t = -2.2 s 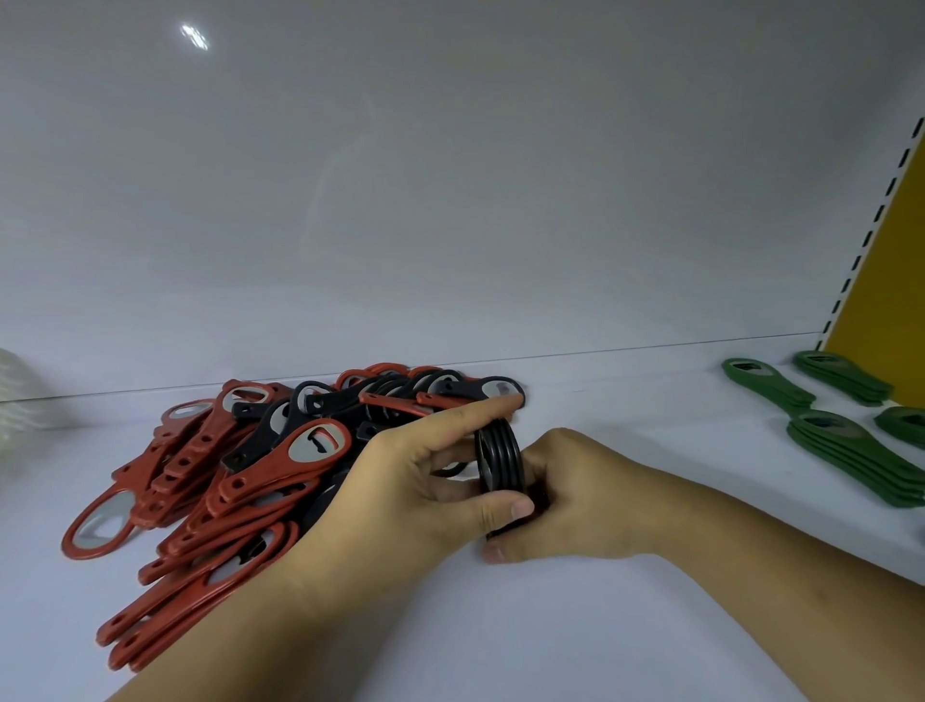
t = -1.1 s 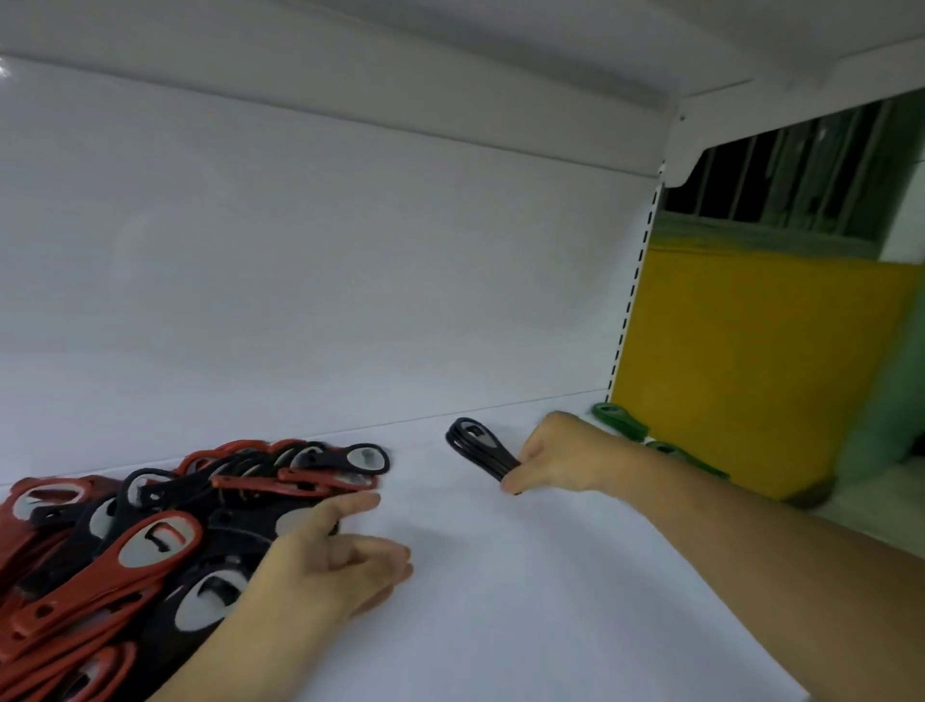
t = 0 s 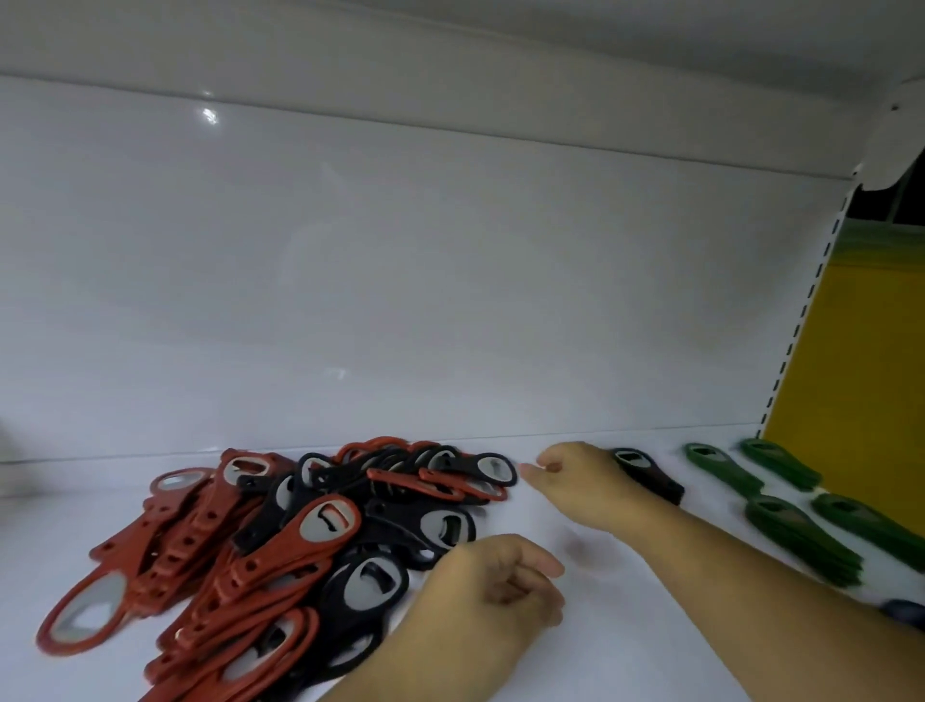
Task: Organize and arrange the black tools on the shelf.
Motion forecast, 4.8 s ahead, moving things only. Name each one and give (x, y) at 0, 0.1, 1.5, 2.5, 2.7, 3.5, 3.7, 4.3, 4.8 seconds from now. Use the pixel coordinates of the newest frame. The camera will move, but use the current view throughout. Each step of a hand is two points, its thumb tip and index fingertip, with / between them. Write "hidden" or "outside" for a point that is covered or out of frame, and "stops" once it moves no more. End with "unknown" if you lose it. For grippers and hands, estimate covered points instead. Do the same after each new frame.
stack of black bottle openers: hidden hidden (334, 496) (388, 517) (392, 521) (370, 501) (370, 505) (355, 508) (367, 526)
left hand: (553, 598)/(567, 581) (533, 585)/(559, 580) (352, 457)/(384, 449) (388, 454)/(438, 468) (388, 449)/(464, 481) (387, 513)/(424, 463) (387, 511)/(401, 432) (372, 484)/(375, 431) (386, 460)/(405, 457)
right hand: (519, 462)/(557, 491) (492, 457)/(524, 487) (482, 457)/(488, 479) (450, 487)/(469, 510) (509, 435)/(515, 458) (427, 527)/(465, 531) (423, 506)/(473, 535) (421, 518)/(461, 526) (477, 485)/(492, 513)

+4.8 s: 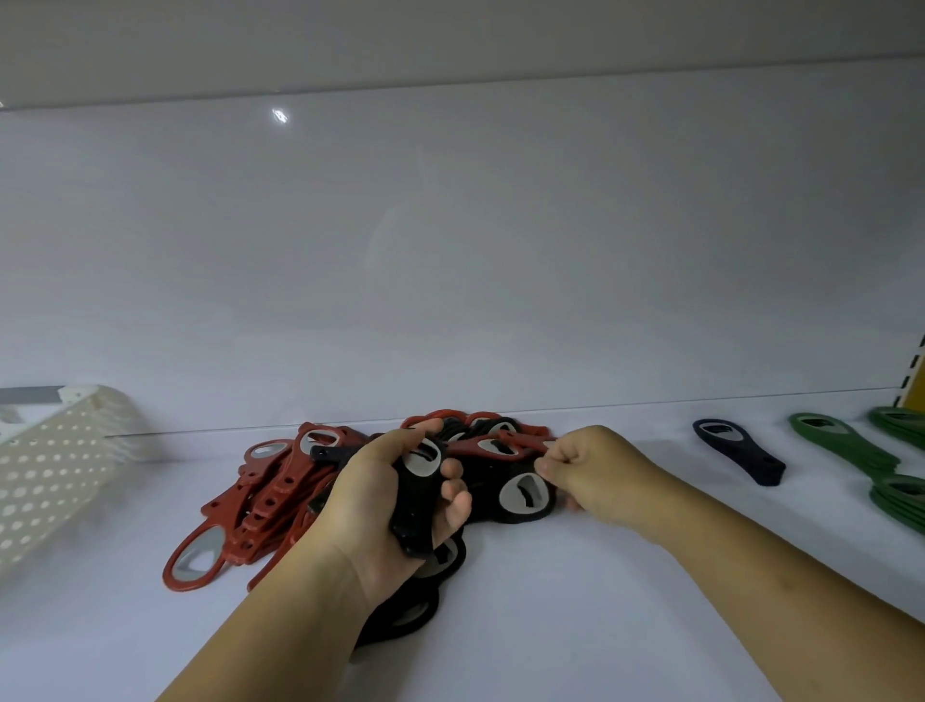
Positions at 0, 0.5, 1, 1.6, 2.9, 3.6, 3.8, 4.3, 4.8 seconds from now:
stack of black bottle openers: (418, 495) (479, 528) (482, 514) (550, 507) (569, 509) (852, 557) (835, 540) stops
left hand: (434, 432)/(454, 429) (527, 456)/(545, 471) (508, 471)/(508, 434) (590, 509)/(577, 452) (580, 505)/(565, 432) (638, 611)/(640, 590) (621, 596)/(633, 612) (584, 573)/(585, 597) (398, 419)/(418, 449)
right hand: (535, 458)/(550, 486) (498, 429)/(507, 445) (540, 512)/(553, 549) (534, 575)/(566, 569) (581, 564)/(604, 577) (866, 585)/outside (780, 494)/(893, 528) (542, 479)/(555, 498) (488, 504)/(493, 481)

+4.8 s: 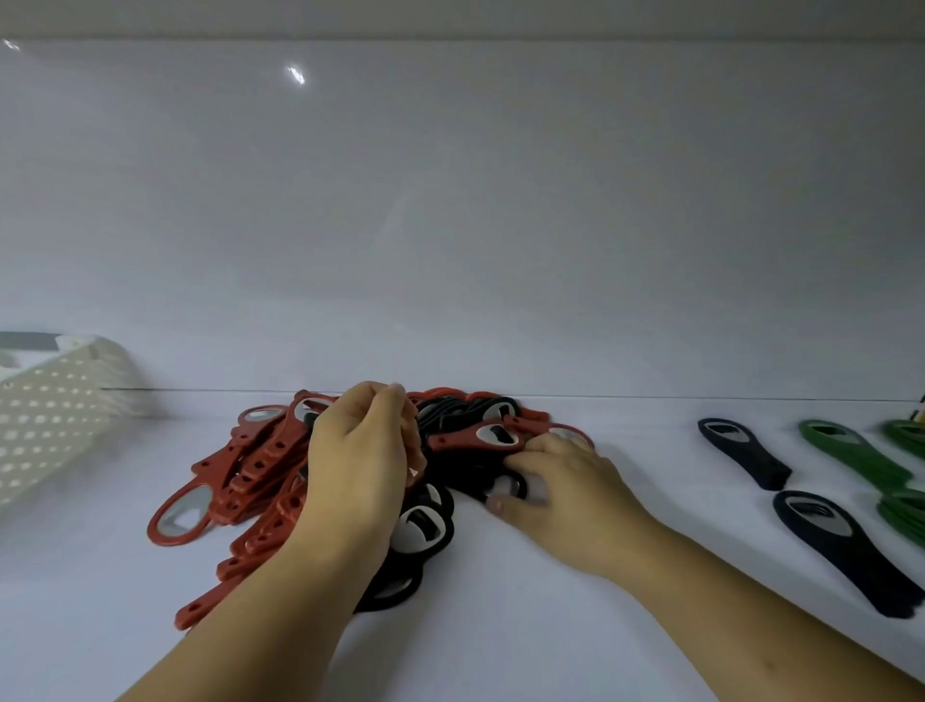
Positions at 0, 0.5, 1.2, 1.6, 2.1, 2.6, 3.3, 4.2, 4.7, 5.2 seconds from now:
stack of black bottle openers: hidden hidden (422, 408) (421, 418) (410, 416) (402, 438) (419, 452) (460, 493) (460, 483) (511, 467)
left hand: (394, 391)/(412, 423) (437, 406)/(472, 426) (438, 401)/(455, 378) (435, 413)/(458, 388) (428, 409)/(437, 364) (423, 398)/(453, 371) (441, 452)/(468, 389) (486, 411)/(518, 447) (488, 432)/(483, 409) (564, 499)/(554, 419)
right hand: (481, 485)/(488, 463) (549, 405)/(554, 445) (508, 463)/(512, 455) (557, 409)/(538, 415) (472, 501)/(469, 493) (464, 482)/(453, 491) (507, 430)/(500, 412) (507, 426)/(490, 430) (500, 465)/(519, 489) (489, 548)/(510, 549)

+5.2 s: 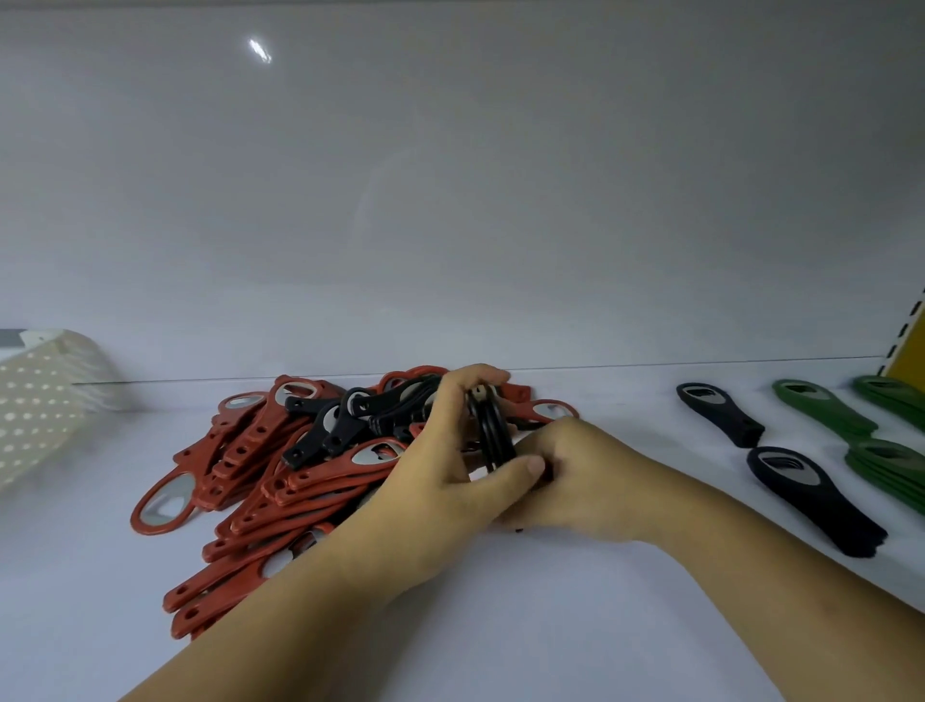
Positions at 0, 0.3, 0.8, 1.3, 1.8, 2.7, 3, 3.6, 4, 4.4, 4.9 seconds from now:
stack of black bottle openers: (494, 439) (520, 457) (514, 463) (633, 530) outside hidden hidden (904, 588) hidden hidden hidden
red bottle opener: (457, 427) (457, 427) (457, 427) (457, 427) (457, 427) (457, 427) (473, 422) (413, 460) (383, 408) (298, 387) (91, 517)
red bottle opener: (543, 412) (543, 412) (543, 412) (543, 412) (543, 412) (543, 412) (523, 411) (515, 439) (499, 421) (313, 409) (84, 526)
left hand: (544, 463)/(532, 386) (542, 484)/(551, 386) (534, 474)/(538, 397) (653, 560)/(629, 427) (689, 663)/(681, 574) (513, 469)/(539, 484) (467, 446)/(487, 420) (402, 477)/(411, 452) (372, 424)/(406, 426) (304, 409)/(320, 402) (110, 491)/(105, 508)
right hand: (475, 516)/(496, 516) (488, 535)/(527, 531) (503, 520)/(513, 523) (625, 605)/(664, 619) outside (539, 434)/(531, 446) (505, 416)/(507, 386) (479, 446)/(481, 436) (530, 359)/(520, 379) (456, 420)/(447, 436) (449, 449)/(446, 466)

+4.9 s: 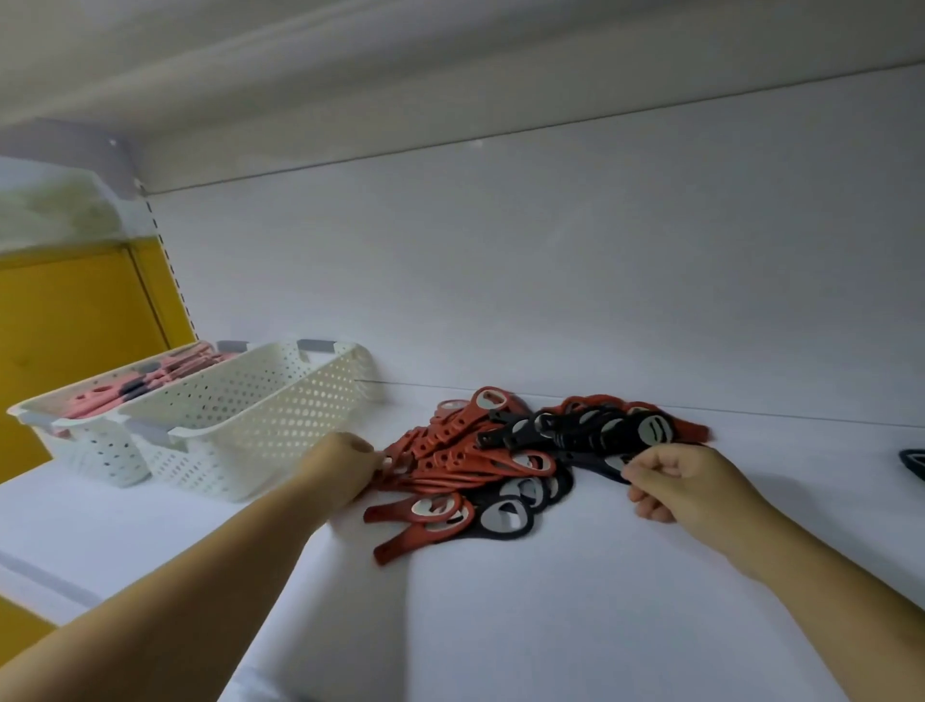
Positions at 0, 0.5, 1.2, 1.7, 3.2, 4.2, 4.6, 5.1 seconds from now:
stack of black bottle openers: hidden hidden (515, 409) (514, 432) (537, 477) (554, 500) (557, 500) (546, 458)
left hand: (384, 453)/(379, 463) (535, 525)/(524, 505) (509, 371)/(541, 388) (541, 412)/(553, 408) (576, 416)/(598, 436) (592, 450)/(615, 467) (589, 432)/(625, 475) (584, 439)/(584, 409)
right hand: (627, 469)/(623, 482) (602, 487)/(602, 499) (546, 509)/(517, 471) (599, 444)/(596, 462) (616, 431)/(606, 447) (625, 471)/(619, 462) (686, 402)/(673, 422) (603, 459)/(614, 471)

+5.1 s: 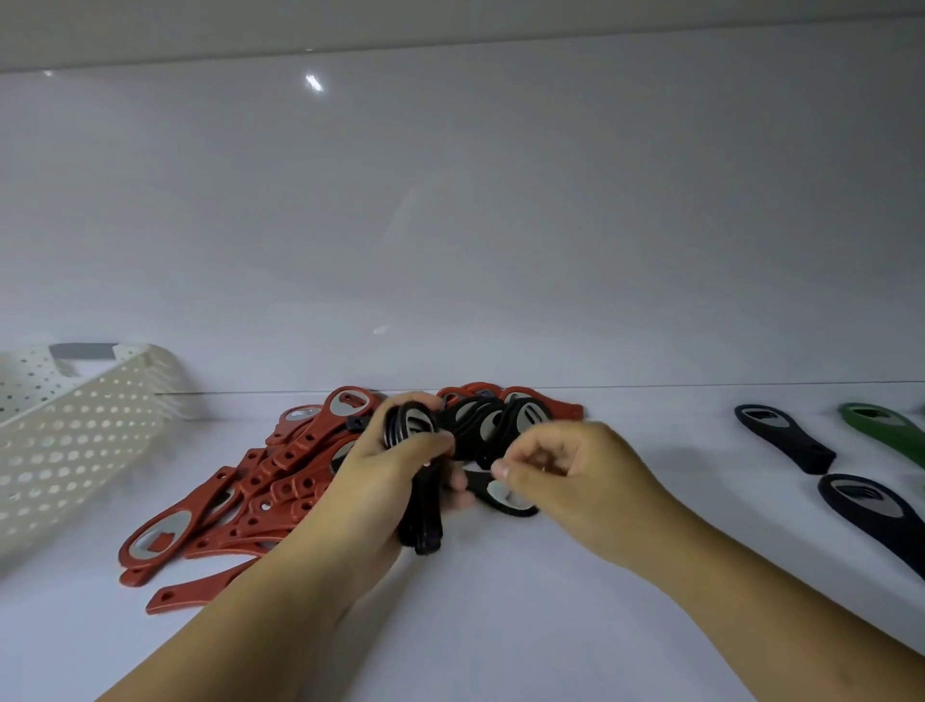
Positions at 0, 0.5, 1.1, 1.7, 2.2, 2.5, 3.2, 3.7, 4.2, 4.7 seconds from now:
stack of black bottle openers: (416, 475) (481, 477) (516, 498) (507, 505) (485, 480) (508, 486) (693, 436) stops
black bottle opener: (558, 445) (558, 445) (558, 445) (558, 445) (558, 445) (558, 445) (558, 445) (556, 448) (569, 458) (532, 456)
left hand: (460, 443)/(458, 407) (534, 485)/(515, 433) (430, 381)/(514, 397) (524, 540)/(538, 437) (518, 496)/(504, 404) (499, 494)/(503, 402) (540, 552)/(539, 517) (529, 534)/(532, 516) (515, 503)/(535, 500) (476, 444)/(522, 480)
right hand: (483, 465)/(496, 477) (453, 571)/(439, 534) (483, 564)/(501, 540) (487, 583)/(520, 573) (479, 547)/(538, 559) (511, 538)/(552, 545) (694, 460)/(730, 442) (560, 437)/(585, 453) (542, 460)/(583, 450) (538, 414)/(534, 416)

